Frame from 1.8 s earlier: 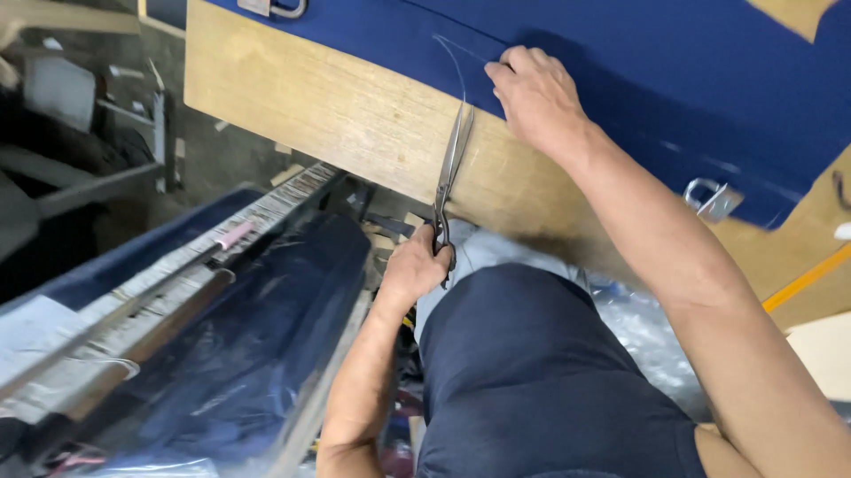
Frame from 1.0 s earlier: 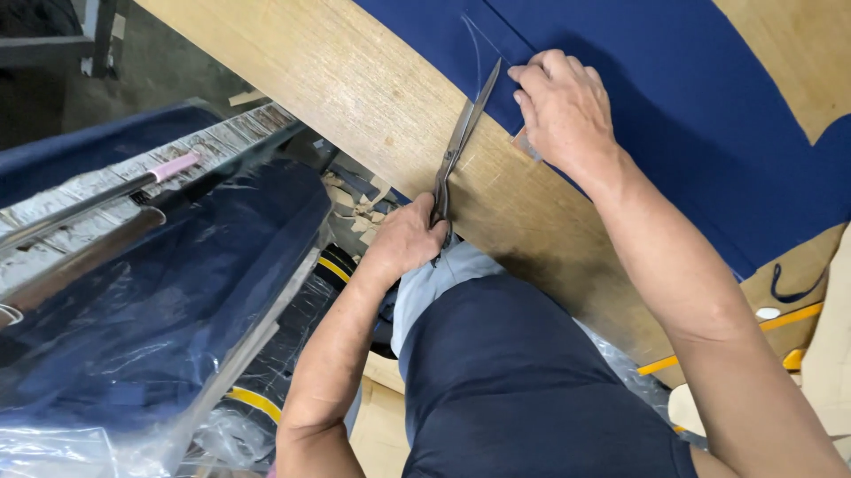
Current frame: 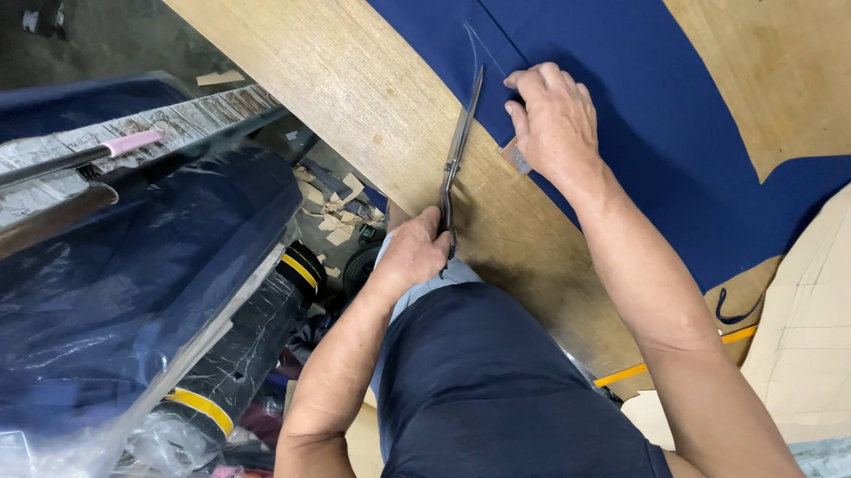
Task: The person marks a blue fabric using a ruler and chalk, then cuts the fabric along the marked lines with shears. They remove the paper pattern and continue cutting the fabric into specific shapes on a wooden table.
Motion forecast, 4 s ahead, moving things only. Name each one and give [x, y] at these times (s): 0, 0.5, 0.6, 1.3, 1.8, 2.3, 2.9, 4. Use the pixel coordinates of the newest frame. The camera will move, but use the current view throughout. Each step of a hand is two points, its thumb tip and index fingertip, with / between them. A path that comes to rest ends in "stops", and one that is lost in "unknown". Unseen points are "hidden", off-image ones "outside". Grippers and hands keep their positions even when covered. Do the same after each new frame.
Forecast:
large metal tailor's shears: [453, 167] [464, 172] [465, 170] [473, 158] [481, 146] [489, 145] [493, 131] [499, 122]
left hand: [445, 234]/[432, 238] [472, 238]/[465, 243] [470, 235]/[461, 239] [483, 224]/[486, 228] [497, 209]/[497, 213] [511, 205]/[517, 206] [522, 189]/[528, 186] [528, 169]/[536, 164]
right hand: [512, 107]/[511, 85] [512, 106]/[510, 84] [512, 106]/[510, 84] [514, 101]/[510, 82] [515, 99]/[510, 81] [514, 98]/[509, 80] [516, 97]/[509, 80] [483, 67]/[471, 21]

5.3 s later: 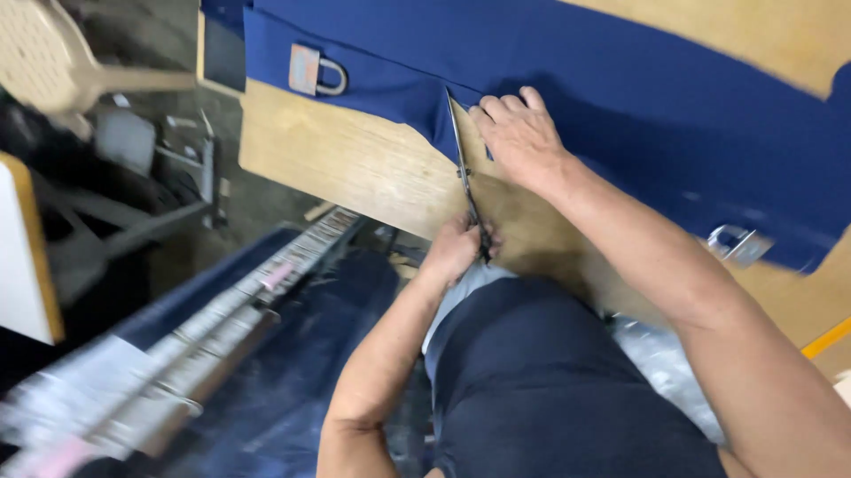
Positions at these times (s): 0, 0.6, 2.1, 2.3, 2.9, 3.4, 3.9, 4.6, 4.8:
large metal tailor's shears: [464, 174] [432, 150] outside outside outside stops
stacked pair of padlocks: hidden outside outside outside outside [290, 58] [310, 45] outside outside
single padlock with orange label: [314, 72] [314, 72] [314, 72] [314, 72] [314, 72] [281, 63] [304, 49] hidden hidden
blue fabric offcut: [352, 53] [352, 53] [352, 53] [352, 53] [352, 53] [352, 53] [352, 53] outside outside
left hand: [492, 225]/[493, 226] [429, 206]/[427, 211] outside outside [265, 102]/[263, 81] [252, 92]/[260, 66] [271, 85]/[269, 60] outside outside
right hand: [481, 134]/[474, 111] [464, 145]/[475, 107] [488, 143]/[473, 126] [467, 145]/[478, 107] outside [268, 52]/[279, 54] [294, 10]/[312, 36] outside outside

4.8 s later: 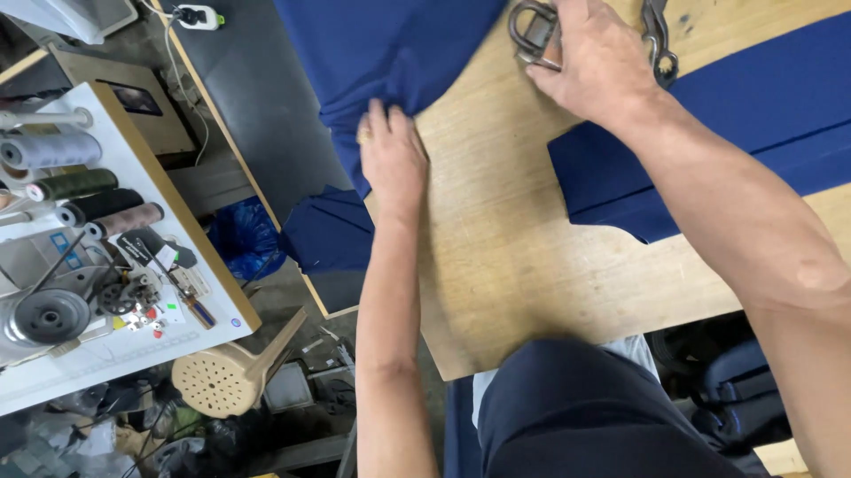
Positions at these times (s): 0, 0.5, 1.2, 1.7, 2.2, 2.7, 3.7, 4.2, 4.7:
large metal tailor's shears: [657, 33] [657, 33] [657, 33] [657, 33] [620, 2] [522, 158] [508, 238] [532, 245] [526, 250]
stacked pair of padlocks: [543, 37] [409, 69] [420, 59] stops
blue fabric offcut: [379, 60] [364, 73] [378, 30] stops
left hand: [406, 120]/[394, 110] [435, 139]/[415, 120] [452, 151]/[437, 123] [669, 86]/[659, 75] [612, 66]/[589, 61] [506, 208]/[492, 207] [470, 268]/[463, 255] [500, 278]/[497, 269] [495, 287]/[489, 275]
right hand: [534, 70]/[550, 6] [413, 92]/[411, 46] [755, 266]/[769, 251] [707, 280]/[728, 267] [710, 281]/[724, 268] [651, 271]/[685, 248] [607, 252]/[633, 224] [604, 252]/[630, 223] [600, 251]/[622, 225]

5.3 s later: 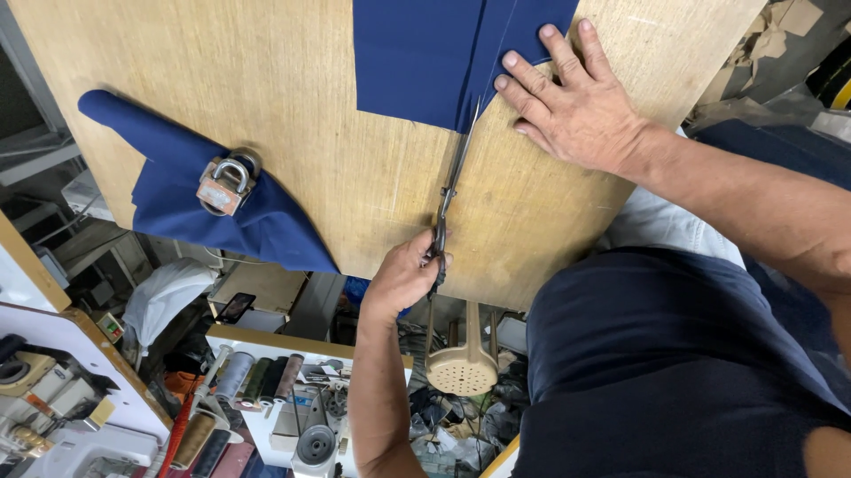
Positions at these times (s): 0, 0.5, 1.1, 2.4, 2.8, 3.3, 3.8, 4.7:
large metal tailor's shears: [447, 194] [447, 192] [446, 192] [455, 164] [456, 165] [464, 148] [475, 127] [476, 102]
left hand: [447, 257]/[453, 234] [446, 255]/[450, 241] [436, 255]/[449, 239] [454, 232]/[457, 213] [447, 233]/[458, 219] [464, 217]/[462, 201] [477, 197]/[472, 180] [474, 179]/[471, 165]
right hand: [511, 126]/[497, 78] [512, 126]/[496, 80] [514, 127]/[495, 80] [514, 127]/[495, 77] [512, 127]/[494, 76] [521, 120]/[500, 74] [524, 118]/[503, 71] [523, 112]/[503, 65]

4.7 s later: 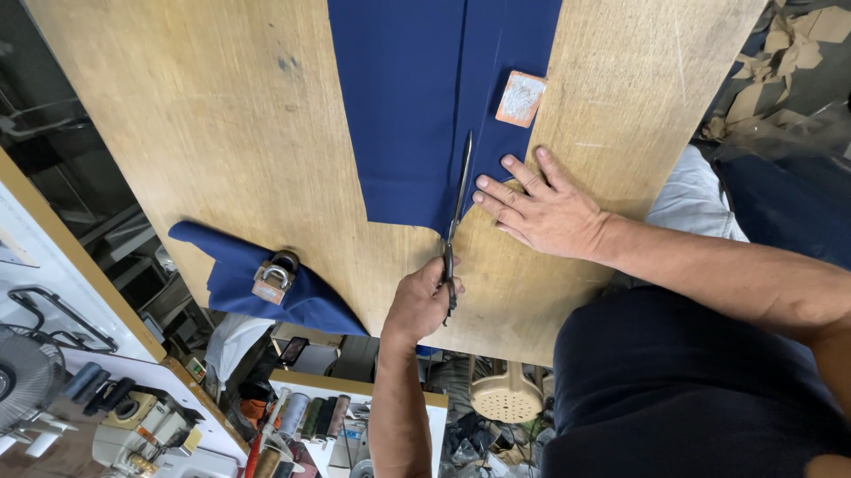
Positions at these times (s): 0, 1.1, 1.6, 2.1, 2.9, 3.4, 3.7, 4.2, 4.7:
large metal tailor's shears: [455, 223] [459, 197] [459, 193] [465, 169] [464, 153] [468, 136] [469, 135] [475, 114] [478, 108]
left hand: [461, 280]/[461, 263] [465, 256]/[465, 240] [466, 252]/[469, 247] [474, 234]/[472, 234] [464, 223]/[464, 223] [474, 205]/[478, 196] [471, 208]/[470, 208] [478, 187]/[487, 179] [496, 178]/[495, 174]
right hand: [497, 223]/[473, 193] [497, 221]/[476, 192] [498, 219]/[476, 191] [499, 217]/[477, 188] outside outside outside outside outside

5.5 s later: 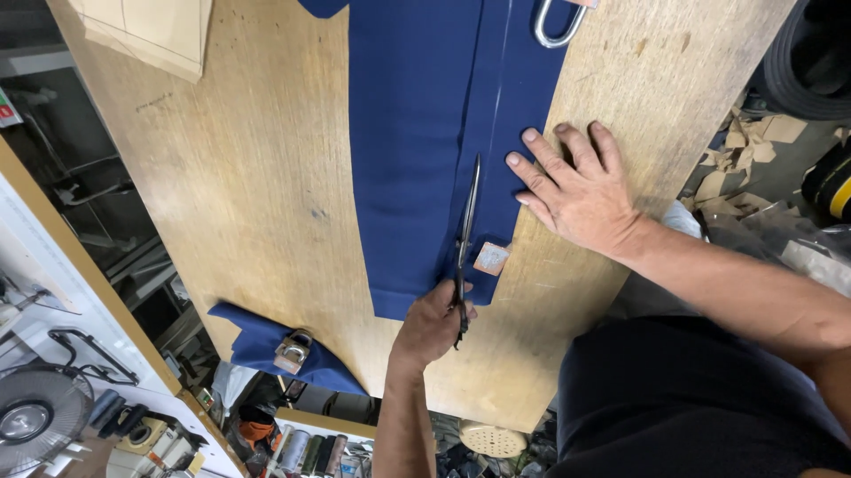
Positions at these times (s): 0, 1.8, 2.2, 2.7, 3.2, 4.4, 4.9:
large metal tailor's shears: [463, 246] [463, 207] [462, 198] [470, 197] [475, 180] [473, 151] [474, 125]
left hand: [471, 299]/[473, 288] [466, 268]/[459, 275] [462, 258]/[473, 256] [464, 269]/[477, 265] [467, 249]/[479, 235] [462, 227]/[484, 219] [467, 201]/[484, 188]
right hand: [516, 194]/[504, 154] outside outside outside outside stops

